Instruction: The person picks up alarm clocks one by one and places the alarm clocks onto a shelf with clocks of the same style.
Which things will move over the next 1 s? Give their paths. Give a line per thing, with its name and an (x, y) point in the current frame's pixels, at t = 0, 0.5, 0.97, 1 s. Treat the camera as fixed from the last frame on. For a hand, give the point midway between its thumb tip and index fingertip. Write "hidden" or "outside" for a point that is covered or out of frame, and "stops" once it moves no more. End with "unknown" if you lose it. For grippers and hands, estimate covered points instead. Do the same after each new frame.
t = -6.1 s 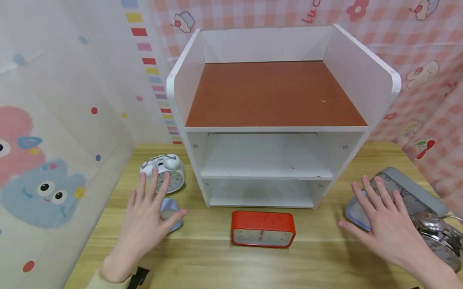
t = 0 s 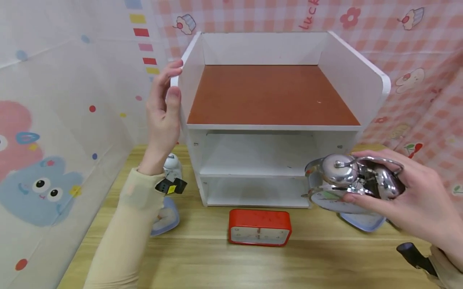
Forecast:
silver twin-bell alarm clock: (344, 185) (320, 166) (301, 135) (300, 132)
right hand: (343, 178) (322, 162) (306, 127) (306, 127)

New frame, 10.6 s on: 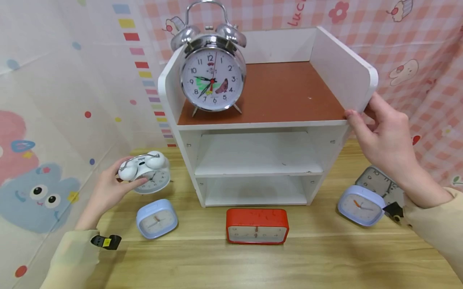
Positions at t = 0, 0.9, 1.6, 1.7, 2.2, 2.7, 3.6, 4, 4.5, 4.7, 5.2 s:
white twin-bell alarm clock: (148, 174) (129, 176) (146, 184) (152, 184) (196, 178) (232, 178) (290, 139) (306, 111) (318, 82) (320, 79) (321, 78)
left hand: (144, 167) (121, 171) (134, 182) (140, 182) (184, 176) (220, 174) (272, 134) (287, 105) (304, 70) (308, 66) (311, 61)

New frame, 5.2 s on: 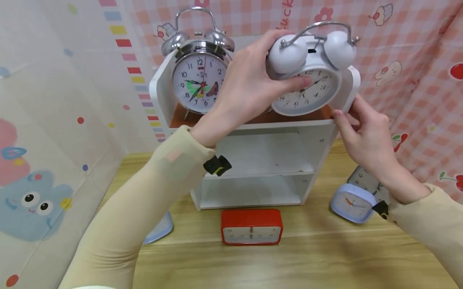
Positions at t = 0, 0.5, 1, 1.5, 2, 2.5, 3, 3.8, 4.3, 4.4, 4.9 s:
left hand: (296, 64) (295, 60) (296, 53) (294, 50) (294, 48) (294, 48) (297, 37) (306, 87) (293, 139) (288, 146) (268, 184)

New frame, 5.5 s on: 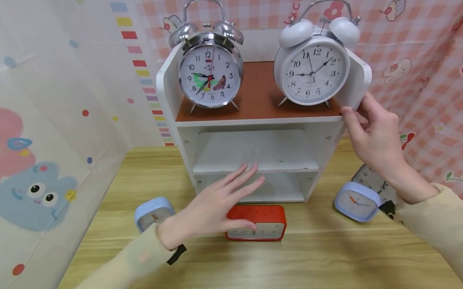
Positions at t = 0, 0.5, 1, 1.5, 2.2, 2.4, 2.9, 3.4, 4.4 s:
red rectangular alarm clock: (255, 223) (255, 223) (255, 223) (255, 223) (255, 223) (256, 222) (256, 223) (256, 223) (258, 209)
left hand: (257, 201) (253, 210) (250, 212) (251, 213) (256, 213) (255, 213) (256, 213) (255, 214) (252, 204)

